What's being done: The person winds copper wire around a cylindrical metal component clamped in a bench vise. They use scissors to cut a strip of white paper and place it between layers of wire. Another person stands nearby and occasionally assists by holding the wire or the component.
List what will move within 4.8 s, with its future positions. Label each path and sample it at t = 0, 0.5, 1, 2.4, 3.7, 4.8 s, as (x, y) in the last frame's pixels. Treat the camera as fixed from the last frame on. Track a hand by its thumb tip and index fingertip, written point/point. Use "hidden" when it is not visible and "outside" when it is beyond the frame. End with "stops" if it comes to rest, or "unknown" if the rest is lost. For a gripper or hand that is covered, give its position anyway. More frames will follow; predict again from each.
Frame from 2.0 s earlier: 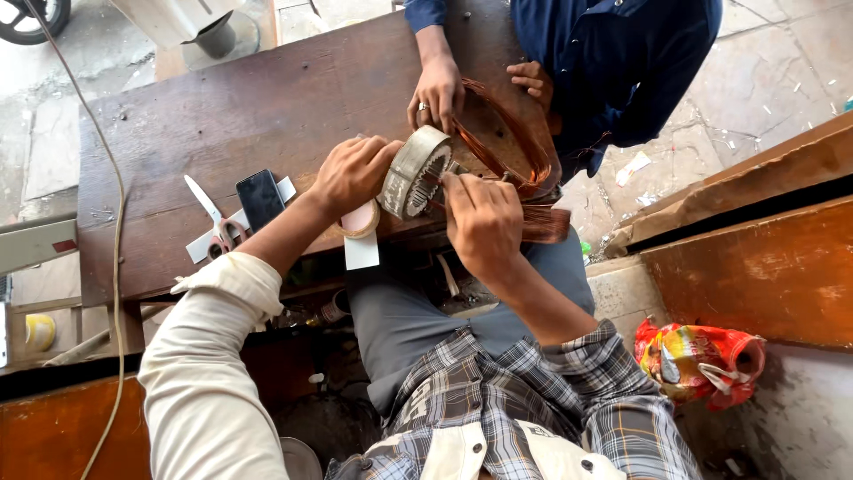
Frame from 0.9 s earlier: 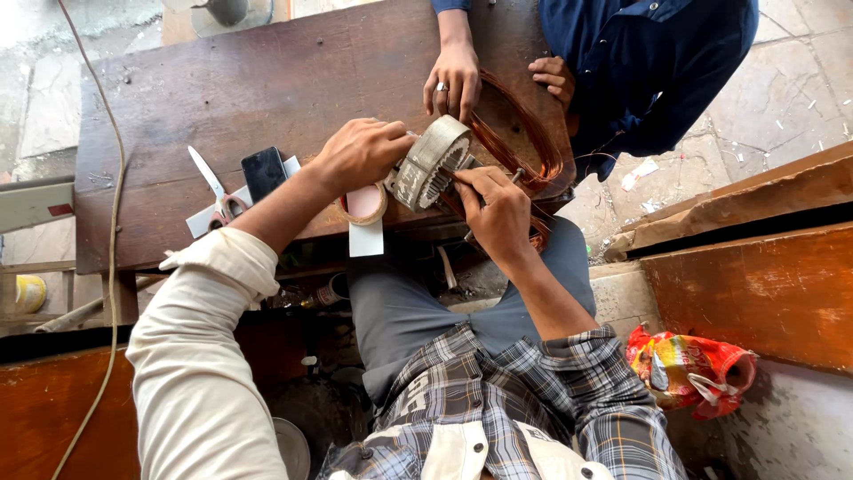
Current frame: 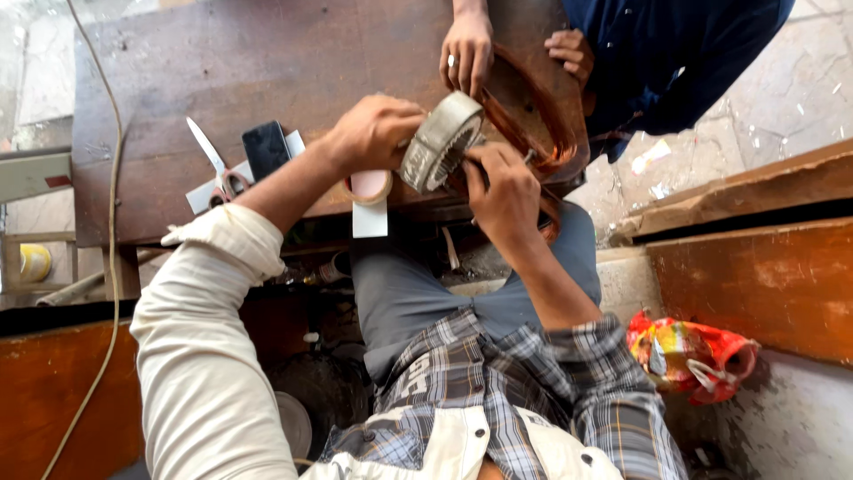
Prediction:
copper wire coil with two narrow strands: (522, 207) (524, 212) (519, 215) (508, 227) (486, 215) (511, 206)
left hand: (425, 154)/(432, 130) (420, 152)/(432, 126) (423, 144)/(433, 129) (424, 151)/(431, 135) (415, 145)/(418, 137) (448, 189)/(409, 123)
right hand: (469, 165)/(471, 156) (470, 163)/(472, 153) (470, 167)/(471, 161) (511, 278)/(520, 248) (468, 160)/(470, 153) (458, 189)/(456, 166)

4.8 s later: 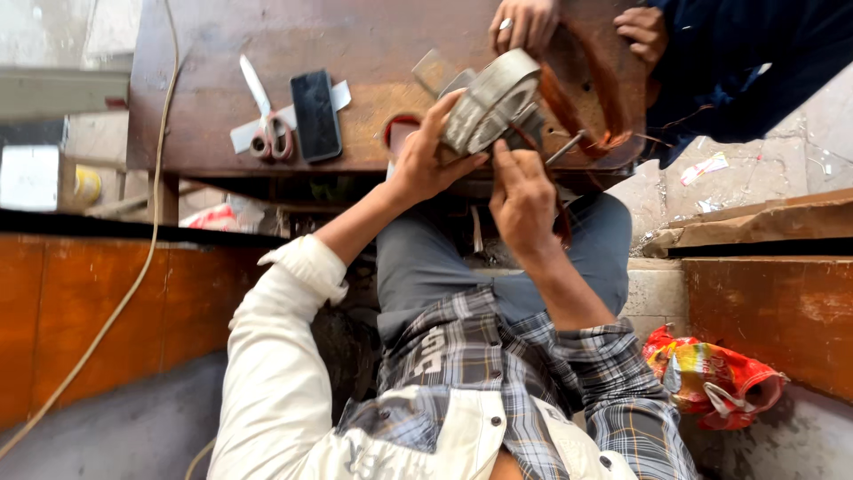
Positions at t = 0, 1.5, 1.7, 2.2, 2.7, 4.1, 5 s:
copper wire coil with two narrow strands: (546, 187) (515, 206) stops
long white paper strip: (288, 117) (288, 117) (301, 124) (185, 98) (362, 192) (354, 237) (392, 252)
left hand: (485, 160)/(457, 85) (262, 145)/(249, 136) (246, 143)/(246, 139) (124, 79)/(135, 86) (375, 268)/(371, 264) (370, 251)/(369, 250) (396, 271)/(408, 270)
right hand: (495, 162)/(498, 137) (397, 206)/(392, 196) (400, 206)/(396, 196) (387, 213)/(383, 203) (369, 208)/(362, 201) (407, 271)/(404, 256) (402, 261)/(399, 256)

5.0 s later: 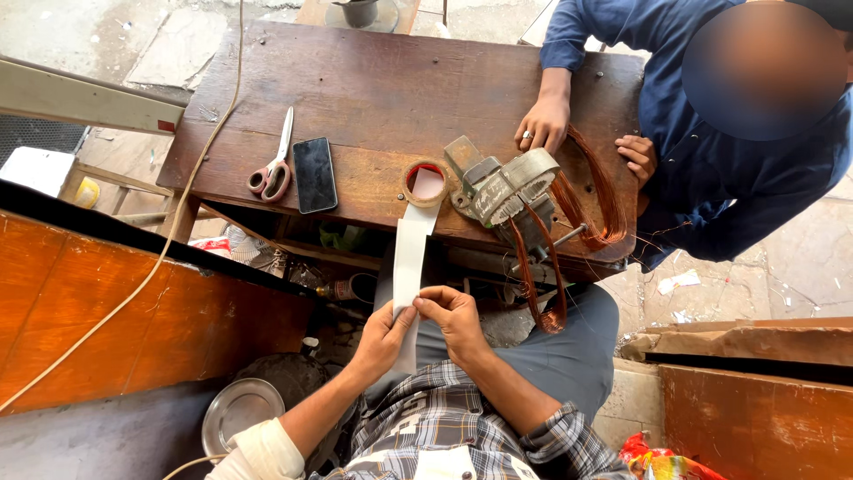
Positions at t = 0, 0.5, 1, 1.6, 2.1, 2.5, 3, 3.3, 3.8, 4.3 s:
long white paper strip: (407, 291) (385, 335) (352, 328) (360, 312) (352, 330) (349, 324) (343, 282) (296, 267) (328, 304) (338, 293)
scissors with reddish handles: (279, 161) (279, 161) (279, 161) (279, 161) (279, 161) (279, 161) (279, 161) (279, 161) (222, 125) (235, 135)
left hand: (412, 308)/(421, 310) (375, 360)/(373, 360) (342, 333)/(343, 332) (351, 326)/(348, 325) (342, 337)/(339, 332) (345, 321)/(340, 320) (232, 288)/(232, 287) (351, 285)/(355, 279) (353, 313)/(356, 309) (349, 317)/(351, 307)
right hand: (418, 300)/(416, 295) (428, 223)/(427, 215) (360, 332)/(359, 327) (370, 302)/(378, 301) (370, 327)/(364, 316) (369, 331)/(368, 328) (380, 293)/(377, 288) (325, 263)/(321, 261) (250, 179)/(244, 160) (264, 161)/(275, 131)

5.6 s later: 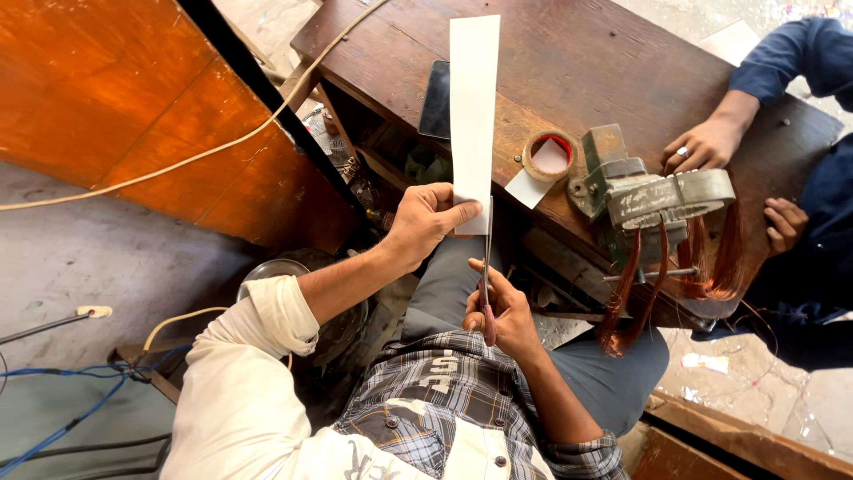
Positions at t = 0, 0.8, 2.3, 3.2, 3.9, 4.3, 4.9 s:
long white paper strip: (473, 131) (478, 159) (480, 225) (484, 248) (474, 267) (466, 272) (445, 220)
scissors with reddish handles: (486, 273) (492, 275) (496, 292) (497, 287) (494, 281) (491, 274) (524, 200)
left hand: (476, 206)/(479, 205) (482, 213)/(486, 210) (485, 227)/(489, 222) (485, 235)/(490, 233) (477, 232)/(483, 234) (474, 244)/(473, 251) (485, 310)/(479, 256)
right hand: (462, 326)/(472, 263) (466, 319)/(477, 265) (465, 324)/(476, 273) (471, 326)/(477, 276) (466, 327)/(475, 274) (460, 315)/(473, 264) (475, 226)/(499, 191)

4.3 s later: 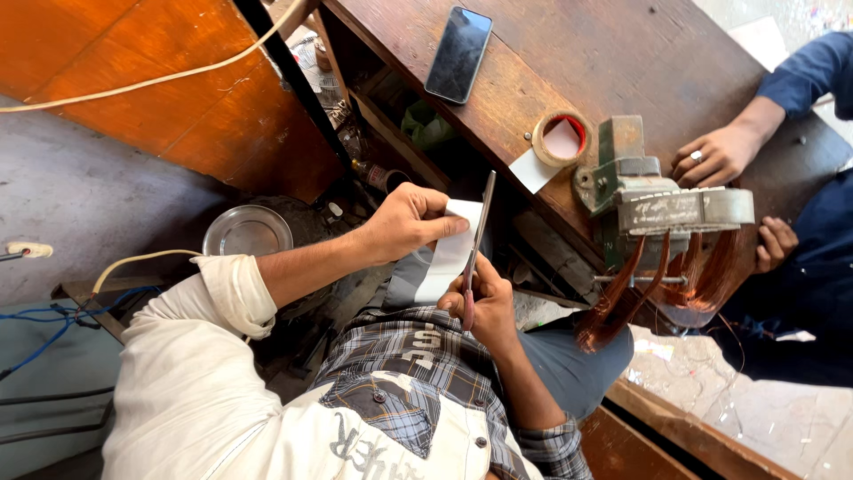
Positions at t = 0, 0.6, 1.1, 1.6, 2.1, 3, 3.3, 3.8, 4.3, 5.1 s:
long white paper strip: (449, 253) (435, 192) (419, 194) (469, 207) (417, 198) (496, 119) (499, 110) (508, 113) (508, 120) (515, 123)
scissors with reddish handles: (475, 256) (524, 182) (505, 182) (546, 105) (551, 169) (521, 196) stops
roll of brown tape: (561, 137) (561, 137) (561, 137) (561, 137) (550, 137) (549, 157) stops
left hand: (462, 225)/(460, 232) (463, 296)/(465, 237) (468, 192)/(464, 144) (500, 197)/(510, 183) (482, 164)/(494, 155) (535, 153)/(535, 138) (535, 150)/(537, 134) (535, 154)/(537, 137) (533, 153)/(537, 136) (527, 138)/(537, 122)
right hand: (436, 297)/(457, 243) (467, 205)/(498, 169) (472, 194)/(500, 160) (542, 146)/(564, 105) (513, 180)/(555, 155) (494, 213)/(502, 192) stops

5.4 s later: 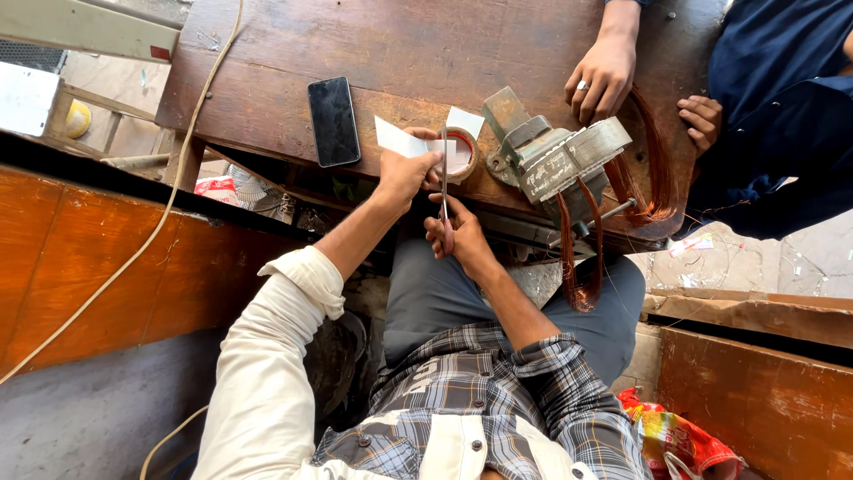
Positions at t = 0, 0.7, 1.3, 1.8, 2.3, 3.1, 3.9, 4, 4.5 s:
long white paper strip: (408, 141) (416, 142) (419, 145) (425, 142) (423, 145) (432, 144) (434, 146) (434, 146) (441, 144)

